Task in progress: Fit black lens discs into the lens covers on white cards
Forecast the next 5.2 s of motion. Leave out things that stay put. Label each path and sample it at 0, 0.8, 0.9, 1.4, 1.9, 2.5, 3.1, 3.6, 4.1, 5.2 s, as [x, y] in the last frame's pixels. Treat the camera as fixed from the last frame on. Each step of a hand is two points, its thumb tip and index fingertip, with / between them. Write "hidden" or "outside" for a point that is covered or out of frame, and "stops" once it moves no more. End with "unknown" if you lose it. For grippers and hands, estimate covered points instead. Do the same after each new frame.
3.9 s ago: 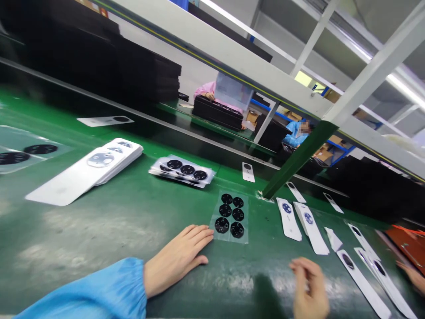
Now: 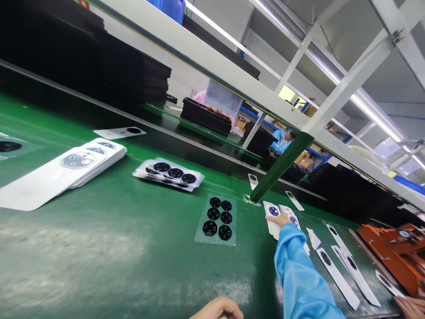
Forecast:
white card with round lens cover: hidden hidden hidden [158, 278] [132, 277] [120, 288] stops
white card with round lens cover: hidden hidden hidden [189, 290] [163, 291] [176, 285] stops
white card with round lens cover: hidden hidden hidden [197, 286] [177, 295] [208, 295] [211, 289] [210, 285] stops
white card with round lens cover: [275, 221] [281, 226] [270, 233] [212, 280] [200, 282] [232, 290] [252, 283] [242, 295] stops
right hand: [274, 215]/[276, 215] [276, 214]/[275, 216] [267, 218]/[265, 220] [215, 252]/[209, 251] [205, 254]/[201, 256] [233, 262]/[229, 262] [260, 265]/[261, 260] [259, 277]/[257, 277] [257, 264]/[249, 261] [249, 265]/[248, 270]

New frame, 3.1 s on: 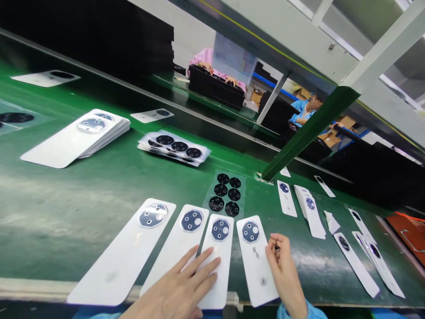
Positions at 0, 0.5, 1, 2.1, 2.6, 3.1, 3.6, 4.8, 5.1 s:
white card with round lens cover: [257, 261] [246, 269] stops
left hand: [200, 305]/[227, 279] [239, 309]/[246, 286] [239, 246]/[251, 243] [240, 277]/[248, 266] [242, 274]/[246, 269] [241, 275]/[246, 269] [239, 277]/[245, 270] unknown
right hand: [266, 246]/[269, 239] [265, 257]/[263, 255] [264, 244]/[256, 239] [255, 244]/[253, 248] [252, 236]/[251, 244] [253, 248]/[248, 254] [255, 238]/[253, 244] unknown

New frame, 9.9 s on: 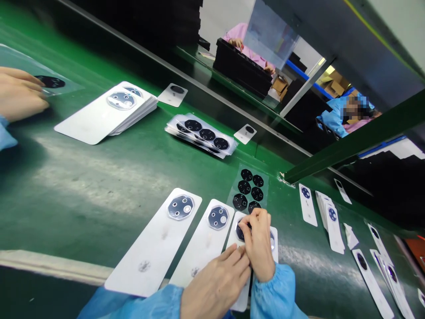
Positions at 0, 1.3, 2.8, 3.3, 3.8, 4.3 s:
left hand: [245, 274]/[249, 266] [201, 305]/[195, 314] [202, 269]/[213, 251] [201, 270]/[212, 253] [197, 267]/[212, 251] [198, 267]/[211, 251]

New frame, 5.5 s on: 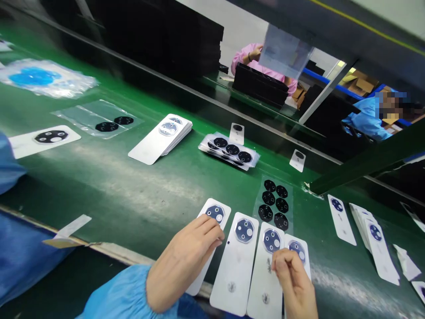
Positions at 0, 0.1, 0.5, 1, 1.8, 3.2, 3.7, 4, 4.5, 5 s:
left hand: [217, 235]/[221, 245] [221, 236]/[224, 246] [227, 238]/[230, 244] [230, 233]/[228, 244] [238, 224]/[238, 230] [229, 233]/[238, 226] [227, 235]/[239, 227] [224, 236]/[240, 227] [227, 237]/[239, 226] [226, 240]/[238, 227]
right hand: [281, 258]/[277, 270] [276, 263]/[274, 265] [271, 268]/[269, 273] [271, 269]/[270, 274] [270, 270]/[269, 276] [270, 268]/[269, 277] [269, 269]/[268, 275] stops

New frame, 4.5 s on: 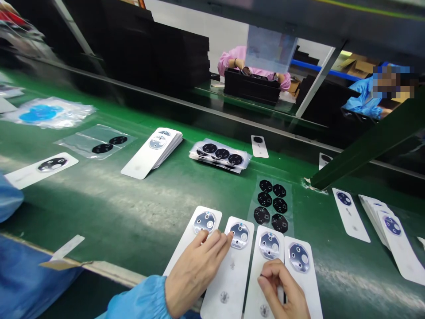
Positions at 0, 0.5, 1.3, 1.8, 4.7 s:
left hand: [217, 246]/[231, 233] [216, 249]/[231, 234] [215, 262]/[228, 243] [215, 265]/[229, 245] [164, 284]/[187, 279]
right hand: [262, 276]/[263, 284] [262, 276]/[263, 284] [239, 232]/[236, 239] [239, 223]/[238, 229] [200, 253]/[205, 262]

